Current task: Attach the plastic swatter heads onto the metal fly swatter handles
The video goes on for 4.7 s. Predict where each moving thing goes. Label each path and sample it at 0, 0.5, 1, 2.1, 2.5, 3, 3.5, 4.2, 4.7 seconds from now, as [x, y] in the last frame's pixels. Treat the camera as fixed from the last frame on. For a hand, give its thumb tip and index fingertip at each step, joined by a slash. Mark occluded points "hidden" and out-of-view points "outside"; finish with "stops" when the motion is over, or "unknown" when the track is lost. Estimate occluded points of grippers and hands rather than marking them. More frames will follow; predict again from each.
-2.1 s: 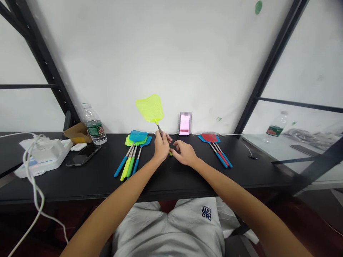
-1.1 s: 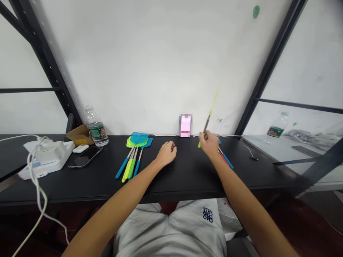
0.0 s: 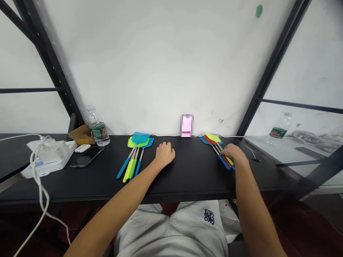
blue plastic swatter head: [140, 138] [140, 138] [140, 138] [143, 130] [153, 121] [191, 145] [190, 149] [185, 146] [186, 146]
blue handle grip: [123, 168] [123, 168] [123, 168] [122, 165] [123, 159] [150, 163] [153, 168] stops
left hand: [172, 149]/[170, 149] [159, 148]/[152, 145] unknown
right hand: [221, 154]/[224, 154] [221, 153]/[226, 152] [203, 146]/[204, 149] [201, 148]/[202, 152] [200, 149]/[202, 152] [202, 139]/[202, 143] [194, 139]/[196, 140] [190, 136]/[191, 139] [191, 135]/[191, 139]

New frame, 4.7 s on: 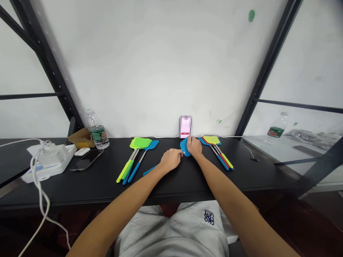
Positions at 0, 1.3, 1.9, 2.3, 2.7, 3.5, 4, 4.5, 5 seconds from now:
blue plastic swatter head: [184, 147] [186, 146] [187, 146] [188, 146] [187, 145] [188, 146] [191, 146] [188, 150] [185, 152]
blue handle grip: [150, 170] [150, 170] [150, 171] [150, 171] [150, 171] [149, 172] [142, 174] [143, 173] [145, 171]
left hand: [179, 155]/[182, 157] [180, 155]/[183, 157] [180, 155]/[184, 157] [180, 154]/[185, 157] [180, 154]/[185, 157] [180, 155]/[185, 158] [173, 153]/[177, 155] [174, 154]/[178, 156] [174, 151]/[176, 149]
right hand: [190, 136]/[190, 140] [193, 136]/[192, 140] [194, 135]/[193, 139] [195, 135]/[194, 139] [195, 135]/[194, 139] [196, 135]/[194, 138] [199, 136]/[197, 141] [193, 142]/[194, 144] [184, 139]/[185, 144]

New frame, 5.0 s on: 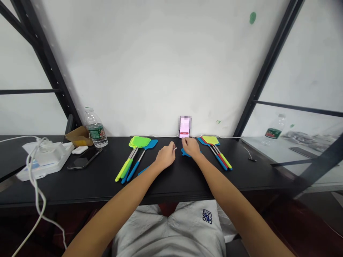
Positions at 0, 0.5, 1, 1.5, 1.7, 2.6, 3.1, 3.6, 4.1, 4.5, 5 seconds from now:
telescopic metal rod: [175, 148] [174, 145] [179, 146] [177, 145] [178, 144] [200, 137] [199, 137] [198, 134] [191, 136] [180, 143] [174, 154]
blue handle grip: [144, 171] [144, 170] [152, 163] [153, 163] [156, 159] [166, 143] [165, 143] [170, 148] [171, 152] [170, 153] hidden
left hand: [173, 151]/[175, 149] [174, 150]/[174, 147] [175, 150]/[174, 150] [175, 148]/[174, 150] [175, 148]/[175, 149] [170, 141]/[172, 143] [167, 141]/[169, 140] [173, 148]/[172, 149] [172, 154]/[171, 151] [171, 153]/[168, 151] [167, 148]/[166, 150]
right hand: [183, 138]/[184, 144] [175, 144]/[177, 151] [183, 137]/[185, 145] [177, 138]/[183, 146] [179, 136]/[184, 145] [209, 129]/[204, 136] [201, 130]/[201, 134] [195, 134]/[196, 137] [190, 138]/[192, 143] [181, 146]/[184, 151] [174, 155]/[177, 158]

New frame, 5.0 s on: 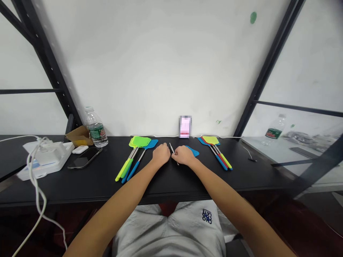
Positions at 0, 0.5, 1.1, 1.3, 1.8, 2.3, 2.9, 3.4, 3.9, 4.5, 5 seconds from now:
blue plastic swatter head: [193, 151] [193, 151] [193, 151] [193, 151] [193, 151] [193, 151] [193, 151] [193, 151] [193, 151] [186, 151] [184, 151]
telescopic metal rod: [174, 153] [174, 154] [177, 154] [177, 152] [191, 136] [191, 135] [186, 138] [180, 142] [179, 141] [175, 152] [175, 156]
blue handle grip: hidden hidden [170, 152] [171, 152] [174, 150] [174, 148] [174, 149] [172, 149] [159, 153] [145, 159] [142, 159]
left hand: [167, 148]/[166, 149] [169, 151]/[165, 150] [169, 153]/[167, 153] [170, 153]/[168, 153] [172, 151]/[172, 151] [173, 149]/[174, 149] [177, 149]/[177, 149] [178, 146]/[176, 151] [177, 145]/[175, 151] [172, 153]/[165, 157] [172, 155]/[162, 159]
right hand: [174, 155]/[177, 158] [174, 154]/[177, 157] [176, 155]/[179, 157] [177, 152]/[179, 155] [189, 134]/[187, 139] [189, 133]/[186, 140] [188, 132]/[183, 138] [182, 136]/[180, 145] [180, 137]/[178, 146] [189, 145]/[195, 145] [189, 146]/[193, 145]

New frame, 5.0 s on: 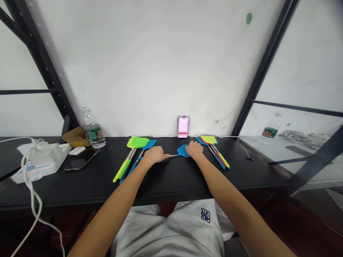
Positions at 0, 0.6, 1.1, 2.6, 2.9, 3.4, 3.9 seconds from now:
blue plastic swatter head: [183, 151] [182, 151] [183, 150] [183, 128] [191, 132] [201, 131] [206, 131]
telescopic metal rod: [173, 156] [173, 154] [173, 153] [171, 140] [176, 144] [181, 142] [183, 142]
left hand: [171, 156]/[161, 160] [170, 155]/[161, 158] [171, 153]/[161, 158] [170, 143]/[167, 151] [174, 146]/[172, 154] [174, 147]/[171, 155] [174, 149]/[170, 156]
right hand: [188, 146]/[192, 145] [188, 146]/[192, 145] [188, 144]/[192, 146] [183, 134]/[184, 142] [177, 136]/[182, 144] [188, 134]/[194, 140] [193, 133]/[196, 139]

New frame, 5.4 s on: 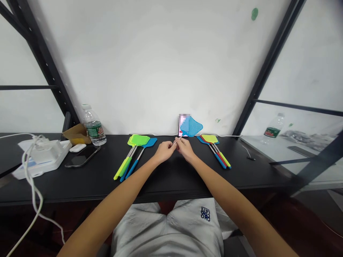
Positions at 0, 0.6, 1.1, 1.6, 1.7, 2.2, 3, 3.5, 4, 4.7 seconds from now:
blue plastic swatter head: [191, 126] [211, 119] [217, 128] [209, 135] [208, 137] [208, 139] [203, 140] stops
telescopic metal rod: [177, 140] [209, 138] [220, 143] [215, 149] [214, 150] [214, 151] [211, 151] stops
blue handle grip: hidden [208, 154] [224, 160] [222, 162] [220, 162] stops
blue fly swatter: [145, 148] [145, 148] [145, 148] [145, 148] [145, 148] [145, 148] [144, 150] [146, 149] [160, 148] [166, 147]
left hand: [177, 144]/[173, 151] [177, 148]/[175, 153] [177, 151]/[175, 155] [177, 152]/[176, 155] [177, 152]/[176, 155] [172, 150]/[170, 151] [159, 149]/[153, 146] [153, 148]/[150, 145] [161, 151]/[159, 149] [166, 150]/[165, 152]
right hand: [176, 137]/[176, 143] [207, 129]/[208, 139] [216, 141]/[220, 142] [211, 145]/[216, 146] [210, 145]/[215, 145] [210, 147]/[214, 146] [208, 148]/[209, 147] [190, 140]/[191, 143] [173, 146]/[174, 146] [186, 137]/[186, 139]

